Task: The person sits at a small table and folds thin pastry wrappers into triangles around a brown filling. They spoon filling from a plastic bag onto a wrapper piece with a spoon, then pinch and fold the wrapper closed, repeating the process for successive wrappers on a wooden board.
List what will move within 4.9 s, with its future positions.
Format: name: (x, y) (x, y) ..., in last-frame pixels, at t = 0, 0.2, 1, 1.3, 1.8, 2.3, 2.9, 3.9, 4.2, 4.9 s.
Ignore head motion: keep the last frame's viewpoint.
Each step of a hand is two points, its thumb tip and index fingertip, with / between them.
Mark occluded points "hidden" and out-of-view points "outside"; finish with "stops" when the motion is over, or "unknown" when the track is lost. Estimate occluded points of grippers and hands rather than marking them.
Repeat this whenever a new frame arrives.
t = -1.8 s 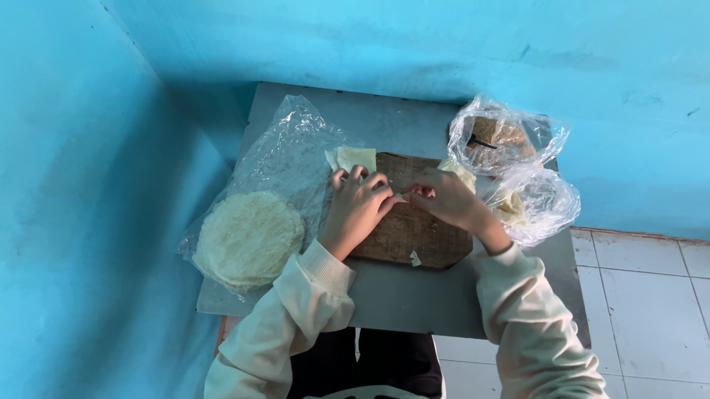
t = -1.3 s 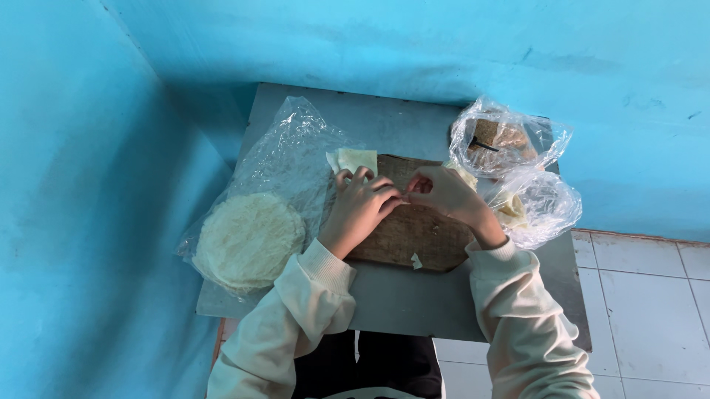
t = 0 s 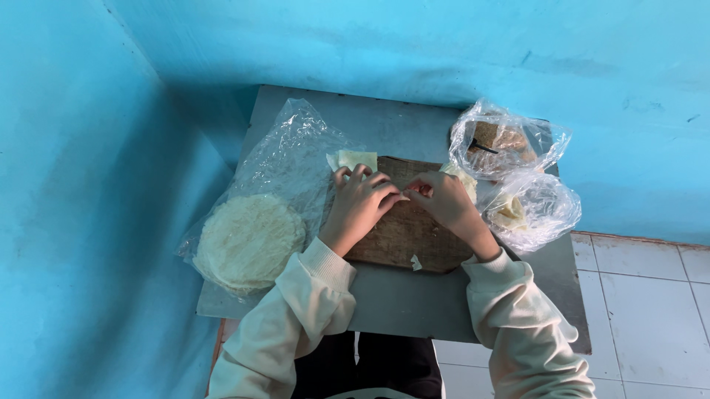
small folded pastry triangle: (404, 197) (403, 198) (403, 196) (403, 195) (402, 190) (403, 189) (453, 298) hidden hidden hidden
left hand: (401, 198)/(393, 193) (401, 197)/(394, 191) (397, 196)/(391, 191) (399, 196)/(392, 190) (395, 184)/(393, 178) (394, 190)/(395, 180) (441, 306)/(444, 294) (376, 337)/(380, 332) (340, 302)/(345, 296) (338, 302)/(336, 291)
right hand: (406, 194)/(407, 187) (406, 194)/(407, 184) (411, 200)/(408, 190) (409, 197)/(409, 187) (409, 190)/(411, 179) (409, 187)/(410, 178) (466, 313)/(469, 297) (492, 327)/(478, 309) (482, 307)/(468, 294) (475, 290)/(465, 281)

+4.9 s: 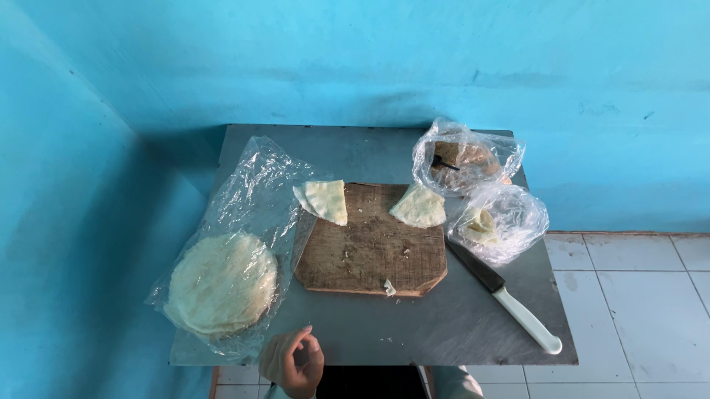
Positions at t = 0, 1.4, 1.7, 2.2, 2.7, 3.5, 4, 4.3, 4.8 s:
thin wedge-shaped pastry wrapper: hidden hidden (415, 208) (414, 204) (412, 204) (399, 222) (370, 222) (367, 236) (366, 235)
left hand: (310, 336)/(306, 326) (96, 117)/(97, 106) (362, 217)/(360, 213) (383, 222)/(384, 212) (384, 224)/(384, 215) (376, 219)/(372, 214) (351, 230)/(352, 223) (345, 247)/(345, 242) (343, 246)/(343, 240)

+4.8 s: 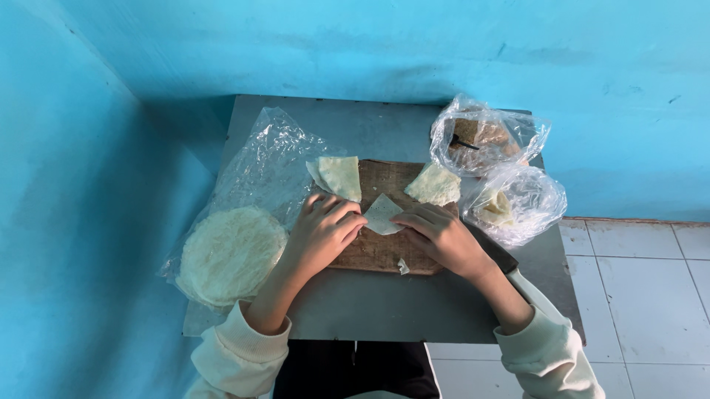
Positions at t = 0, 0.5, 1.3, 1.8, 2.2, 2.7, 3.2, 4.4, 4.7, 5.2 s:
left hand: (359, 226)/(359, 221) (357, 227)/(359, 223) (344, 230)/(367, 224) (353, 228)/(375, 206) (352, 227)/(372, 205) (351, 227)/(365, 213) (350, 225)/(360, 218) stops
right hand: (403, 235)/(396, 217) (408, 237)/(403, 224) (429, 221)/(424, 203) (526, 183)/(502, 194) (534, 182)/(501, 200) (542, 179)/(505, 191) (410, 203)/(394, 197) (443, 229)/(415, 211) (424, 243)/(406, 223) (413, 251)/(408, 223)

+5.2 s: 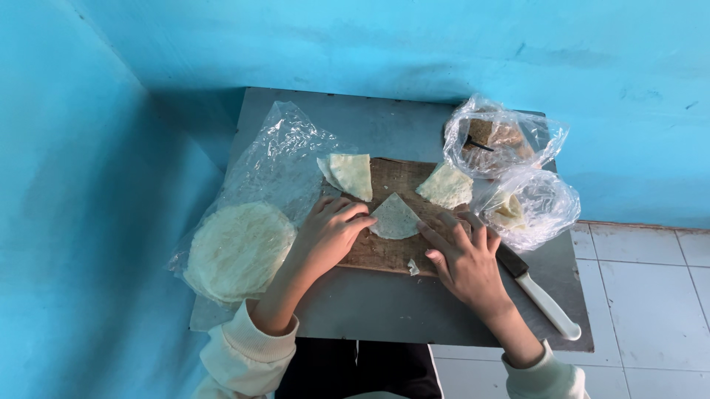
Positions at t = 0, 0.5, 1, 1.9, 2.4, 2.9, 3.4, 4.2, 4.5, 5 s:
left hand: (358, 228)/(370, 221) (359, 228)/(371, 222) (357, 225)/(372, 212) (355, 224)/(372, 207) (346, 220)/(365, 208) (337, 216)/(357, 202) (338, 214)/(355, 201) (341, 222)/(369, 218) stops
right hand: (426, 253)/(422, 224) (427, 255)/(438, 219) (532, 220)/(521, 206) (527, 208)/(510, 205) (551, 210)/(526, 206) (393, 246)/(377, 228) (375, 248)/(365, 223) (445, 235)/(447, 214) (440, 242)/(424, 227) (432, 252)/(426, 240)

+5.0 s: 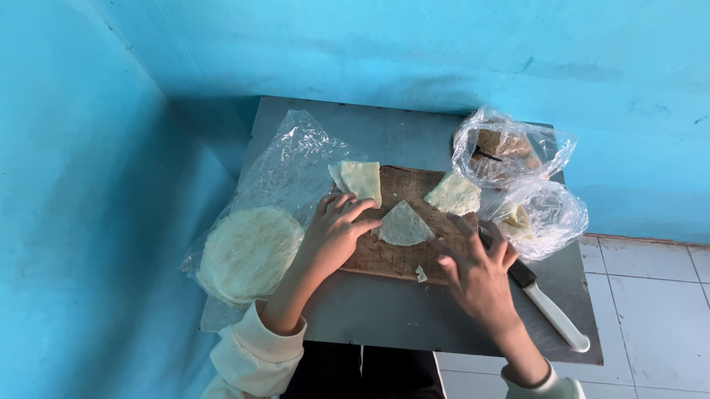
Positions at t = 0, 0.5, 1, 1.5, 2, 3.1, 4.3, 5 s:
right hand: (440, 257)/(435, 245) (521, 242)/(534, 235) (544, 254)/(544, 246) (554, 252)/(550, 252) (510, 213)/(534, 179) (501, 147)/(532, 108) (513, 160)/(555, 127) (507, 162)/(554, 130)

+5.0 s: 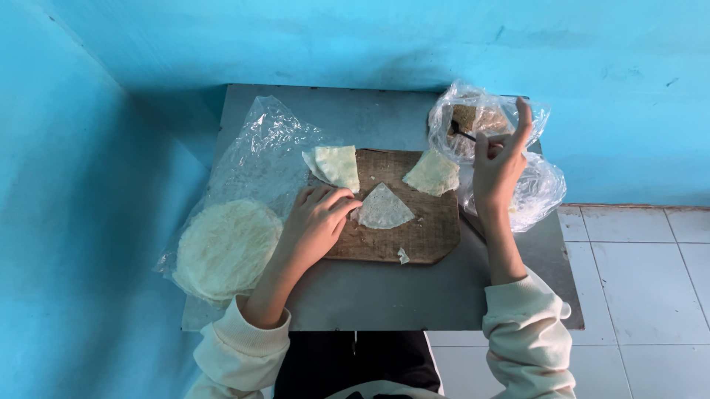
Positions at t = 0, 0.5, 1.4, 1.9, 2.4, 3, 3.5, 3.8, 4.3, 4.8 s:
small black spoon: (467, 135) (467, 135) (498, 140) (416, 207) (410, 205) (403, 210) (404, 210) (406, 213) (404, 215) (418, 213)
right hand: (482, 136)/(527, 101) (480, 138)/(519, 100) (518, 149)/(572, 128) (445, 208)/(473, 173) (438, 212)/(462, 180) (443, 234)/(436, 212) (450, 241)/(436, 219) (445, 234)/(443, 220) (441, 223)/(448, 211) (453, 219)/(464, 210)

